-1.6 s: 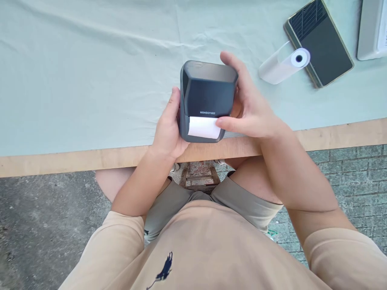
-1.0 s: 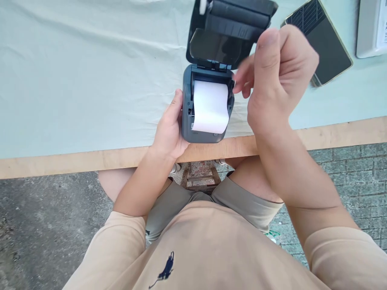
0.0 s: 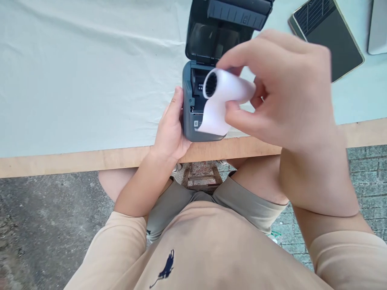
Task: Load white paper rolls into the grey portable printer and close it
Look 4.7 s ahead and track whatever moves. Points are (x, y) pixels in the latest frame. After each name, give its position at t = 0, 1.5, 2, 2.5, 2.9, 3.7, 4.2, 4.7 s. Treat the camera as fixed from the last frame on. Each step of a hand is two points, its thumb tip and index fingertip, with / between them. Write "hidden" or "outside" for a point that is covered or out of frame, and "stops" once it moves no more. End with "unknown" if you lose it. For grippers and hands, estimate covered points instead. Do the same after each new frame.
grey portable printer: (204, 97) (205, 92) (205, 93) (206, 95) (206, 96) (207, 94) (202, 92) (215, 98)
white paper roll with wide black core: (226, 89) (244, 103) stops
white paper roll with narrow core: hidden (294, 104) (213, 150) (212, 151) (221, 96) (207, 95) (201, 94) (217, 106)
right hand: (236, 101)/(224, 78) (307, 108)/(326, 58) (220, 151)/(204, 142) (221, 152)/(199, 151) (226, 102)/(205, 83) (211, 125)/(210, 102) (209, 142)/(199, 121) unknown

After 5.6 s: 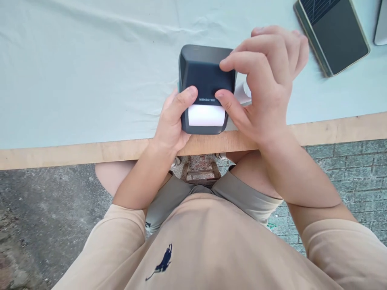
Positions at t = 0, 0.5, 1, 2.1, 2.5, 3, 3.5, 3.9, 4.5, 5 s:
grey portable printer: (207, 89) (210, 93) (205, 89) (202, 96) (193, 87) (178, 85) (188, 84) (194, 90) (194, 90) (195, 83)
white paper roll with narrow core: (206, 115) (209, 123) (206, 114) (203, 120) (193, 110) (183, 112) (189, 104) (195, 94) (199, 83) (322, 40)
left hand: (195, 83)/(206, 78) (195, 88)/(212, 87) (186, 85)/(210, 85) (192, 87)/(204, 83) (171, 73)/(194, 66) (151, 79)/(172, 74) (159, 77)/(181, 77) (164, 82)/(184, 80) (166, 80)/(186, 81) (166, 76)/(192, 70)
right hand: (222, 88)/(221, 69) (282, 82)/(267, 79) unknown

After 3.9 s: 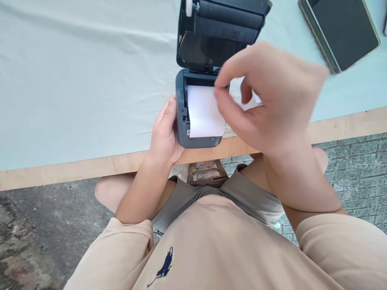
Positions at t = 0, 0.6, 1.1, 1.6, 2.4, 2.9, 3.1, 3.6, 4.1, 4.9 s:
grey portable printer: (201, 101) (202, 101) (203, 95) (204, 94) (201, 99) (190, 103) (188, 101) (197, 99) (196, 99) (193, 95)
white paper roll with wide black core: (256, 97) (256, 97) (256, 97) (256, 97) (209, 122) (196, 121) (194, 122) (209, 101) (210, 94) (196, 96)
white paper roll with narrow core: (204, 106) (213, 104) (337, 49) (313, 72) stops
left hand: (172, 96)/(192, 93) (174, 94)/(194, 93) (173, 90)/(201, 84) (174, 90)/(204, 83) (175, 93)/(195, 94) (175, 94)/(195, 90) (173, 93)/(193, 92) (172, 92)/(188, 97) (172, 91)/(192, 92) (157, 87)/(187, 83)
right hand: (226, 89)/(221, 94) (229, 106)/(211, 105) (316, 73)/(321, 52) (321, 84)/(337, 49) (224, 114)/(223, 120) (222, 90)/(214, 104) (214, 90)/(201, 103) (220, 107)/(199, 83) (223, 98)/(203, 84) (207, 128)/(198, 118)

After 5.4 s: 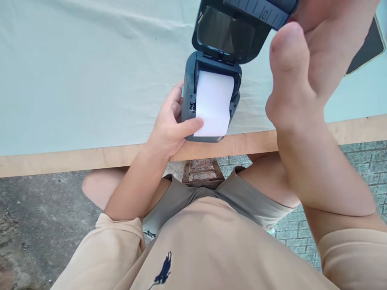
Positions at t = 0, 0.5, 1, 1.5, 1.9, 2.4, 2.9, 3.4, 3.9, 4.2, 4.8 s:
grey portable printer: (212, 91) (208, 94) (204, 93) (208, 87) (210, 91) (203, 86) (193, 78) (193, 78) (200, 81) (205, 84) (204, 83)
white paper roll with wide black core: (214, 97) (206, 124) (203, 124) (207, 94) (212, 97) (235, 82) (252, 88) stops
white paper roll with narrow core: (326, 61) (326, 61) (326, 61) (326, 61) (326, 61) (326, 61) (326, 61) (317, 67) (219, 130) (214, 91) (218, 74)
left hand: (205, 118)/(200, 87) (198, 106)/(199, 86) (170, 74)/(201, 85) (174, 73)/(196, 81) (182, 72)/(203, 77) (175, 69)/(199, 77) (163, 67)/(192, 59) (158, 69)/(192, 62) (165, 70)/(195, 77) (169, 75)/(195, 74) (167, 73)/(195, 76)

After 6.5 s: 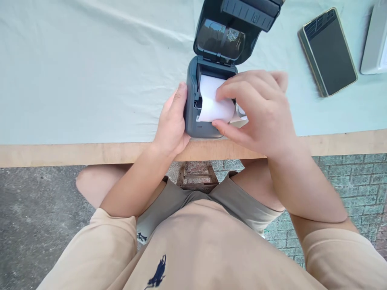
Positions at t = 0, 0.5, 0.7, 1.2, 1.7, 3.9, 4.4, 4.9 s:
grey portable printer: (211, 92) (208, 90) (208, 93) (211, 100) (208, 101) (204, 103) (204, 103) (199, 95)
white paper roll with narrow core: (215, 93) (209, 95) (211, 98) (212, 125) (205, 129) (205, 115) (205, 115) (201, 116)
left hand: (182, 79)/(204, 85) (184, 80)/(205, 86) (210, 115)/(204, 90) (211, 122)/(205, 91) (204, 99)/(208, 97) unknown
right hand: (217, 116)/(220, 103) (212, 133)/(205, 110) (222, 122)/(222, 93) (237, 97)/(237, 95) (222, 111)/(231, 77) unknown

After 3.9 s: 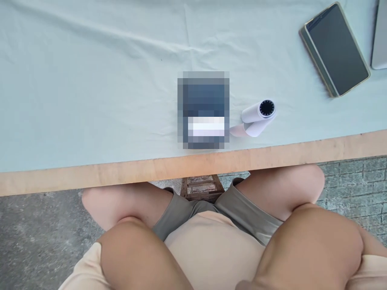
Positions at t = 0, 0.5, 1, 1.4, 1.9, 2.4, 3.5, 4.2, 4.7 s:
grey portable printer: (204, 111) (204, 111) (199, 104) (193, 100) (199, 105) (205, 105) (195, 102) (187, 101) (192, 101)
white paper roll with wide black core: (258, 115) (258, 115) (258, 115) (258, 115) (258, 115) (258, 115) (258, 115) (258, 115) (244, 113)
white paper roll with narrow core: (206, 126) (206, 126) (202, 127) (203, 131) (203, 132) (207, 113) (314, 63) (291, 84) (291, 84)

